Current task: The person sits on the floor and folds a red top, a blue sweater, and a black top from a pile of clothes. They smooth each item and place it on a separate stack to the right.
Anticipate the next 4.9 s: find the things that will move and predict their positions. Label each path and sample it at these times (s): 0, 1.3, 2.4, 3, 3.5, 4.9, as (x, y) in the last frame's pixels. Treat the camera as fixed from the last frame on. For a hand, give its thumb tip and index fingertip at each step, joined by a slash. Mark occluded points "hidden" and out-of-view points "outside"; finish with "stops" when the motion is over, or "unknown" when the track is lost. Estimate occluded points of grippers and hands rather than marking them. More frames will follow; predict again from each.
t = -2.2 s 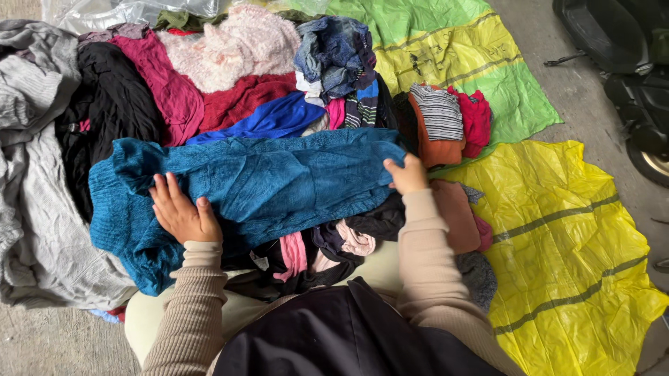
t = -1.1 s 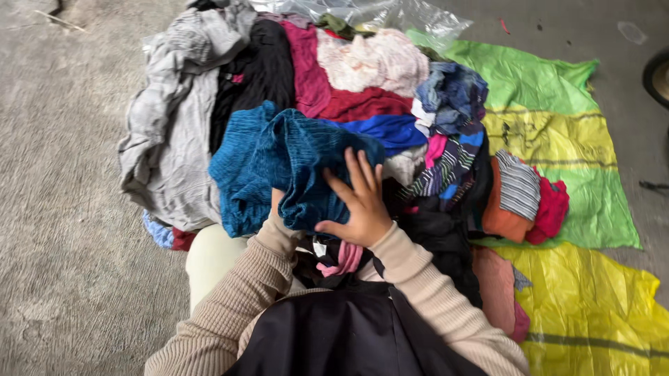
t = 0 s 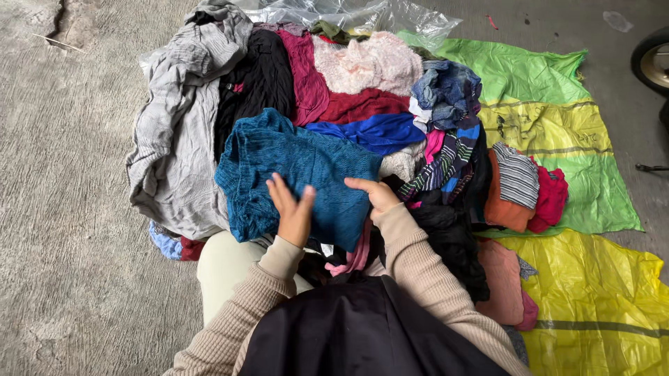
teal blue knit sweater: (298, 180) (347, 169) (348, 169) (349, 163) (347, 170) (580, 305)
left hand: (310, 192)/(274, 174) (307, 127)/(298, 122) (322, 146)/(293, 123) (351, 168)/(341, 140) (355, 222)/(323, 186) (491, 316)/(495, 289)
right hand: (337, 178)/(347, 178) (367, 127)/(408, 101) (385, 124)/(402, 104) (352, 177)/(368, 150) (377, 214)/(399, 196) (625, 375)/(615, 354)

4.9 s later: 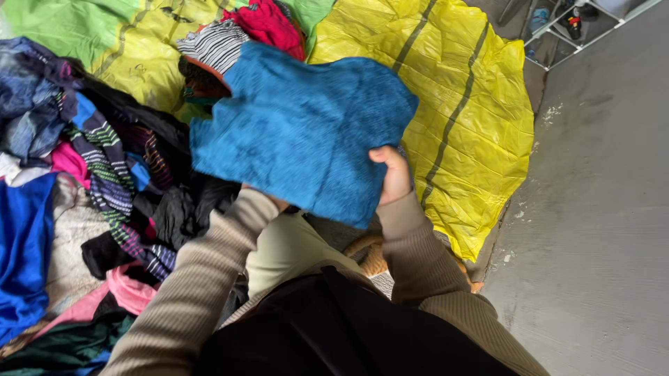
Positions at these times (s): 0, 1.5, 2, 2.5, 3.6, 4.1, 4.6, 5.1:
teal blue knit sweater: (303, 136) (287, 186) stops
black long-sleeved top: (193, 209) (160, 252) outside (23, 371) outside (130, 354) outside (30, 296)
left hand: (302, 198)/(286, 176) (124, 274)/(116, 262) outside outside outside outside outside (24, 373)/outside
right hand: (366, 145)/(356, 132) (185, 219)/(188, 211) (120, 351)/(23, 319) (78, 277)/(21, 247) (173, 161)/(168, 150) (176, 252)/(126, 223) (64, 117)/(31, 95) (148, 237)/(141, 224)

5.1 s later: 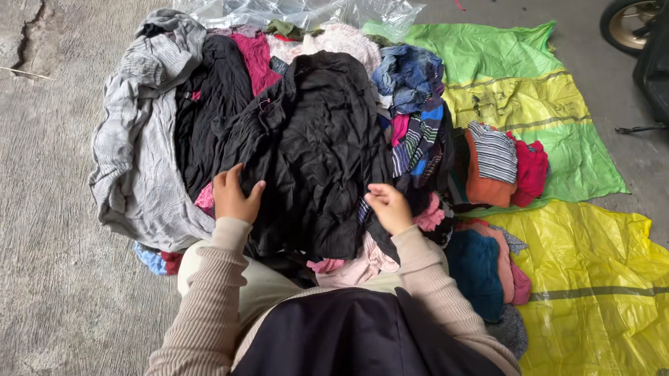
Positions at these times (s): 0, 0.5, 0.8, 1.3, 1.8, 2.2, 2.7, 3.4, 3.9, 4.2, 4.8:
black long-sleeved top: (311, 157) (308, 161) (302, 157) (299, 155) (321, 168) (328, 163) (328, 171) (326, 190) (338, 191) (343, 194) (332, 146)
left hand: (263, 181)/(240, 163) (226, 91)/(219, 87) (250, 140)/(217, 122) (255, 222)/(252, 225) (304, 255)/(289, 261) (352, 279)/(341, 276) (259, 194)/(251, 180) (224, 241)/(211, 238) (338, 163)/(330, 142) (349, 120)/(343, 93) (198, 59)/(201, 58)
right hand: (365, 194)/(369, 184) (349, 220)/(362, 196) (348, 224)/(363, 200) (344, 226)/(354, 221) (419, 214)/(435, 210) (348, 252)/(347, 260) (402, 272)/(400, 248) (411, 250)/(422, 238) (391, 219)/(399, 222) (392, 213)/(399, 203) (479, 100)/(495, 76)

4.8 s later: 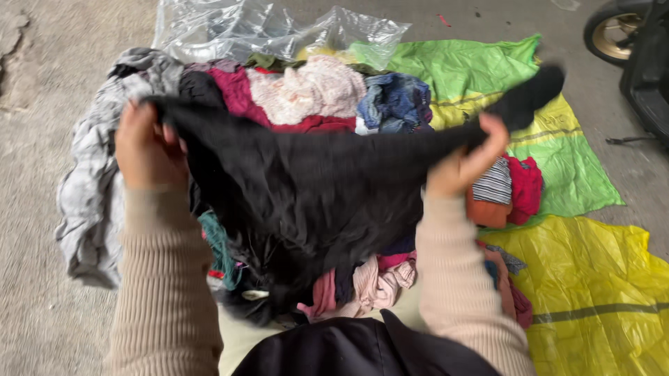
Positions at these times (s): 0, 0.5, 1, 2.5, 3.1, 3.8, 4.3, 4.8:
black long-sleeved top: (308, 193) (287, 159) (286, 162) (304, 193) (291, 197) (308, 195) (299, 169) (301, 162)
left hand: (161, 106)/(164, 105) (240, 215)/(196, 194) (167, 216)/(164, 214) (194, 176)/(178, 181) (140, 145)/(142, 137) (257, 137)/(242, 115) (399, 152)/(404, 124) (374, 89)/(377, 81)
right hand: (465, 140)/(480, 117) (389, 157)/(405, 145) (430, 156)/(438, 155) (387, 246)/(401, 239) (376, 251)/(391, 249) (401, 235)/(407, 244) (379, 249)/(389, 244) (406, 226)/(410, 228)

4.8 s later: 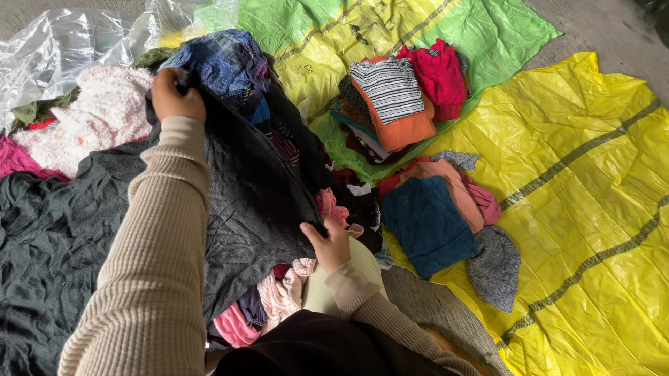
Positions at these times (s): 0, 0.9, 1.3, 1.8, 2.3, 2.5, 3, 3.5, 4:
black long-sleeved top: (136, 230) (153, 249) (134, 245) (146, 238) (141, 251) (187, 233) (188, 230) (169, 242) (169, 242)
left hand: (190, 89)/(184, 79) (268, 202)/(244, 173) (248, 172)/(224, 133) (236, 104)/(217, 93) (196, 171)/(161, 147) (149, 164)/(115, 150) (154, 167)/(100, 149) (156, 295)/(105, 276) (153, 302)/(99, 280)
right hand: (302, 223)/(311, 220) (274, 245)/(280, 214) (258, 258)/(277, 206) (265, 259)/(282, 210) (270, 256)/(288, 206) (270, 256)/(290, 204) (278, 250)/(295, 201) (271, 251)/(288, 203) (197, 253)/(192, 223)

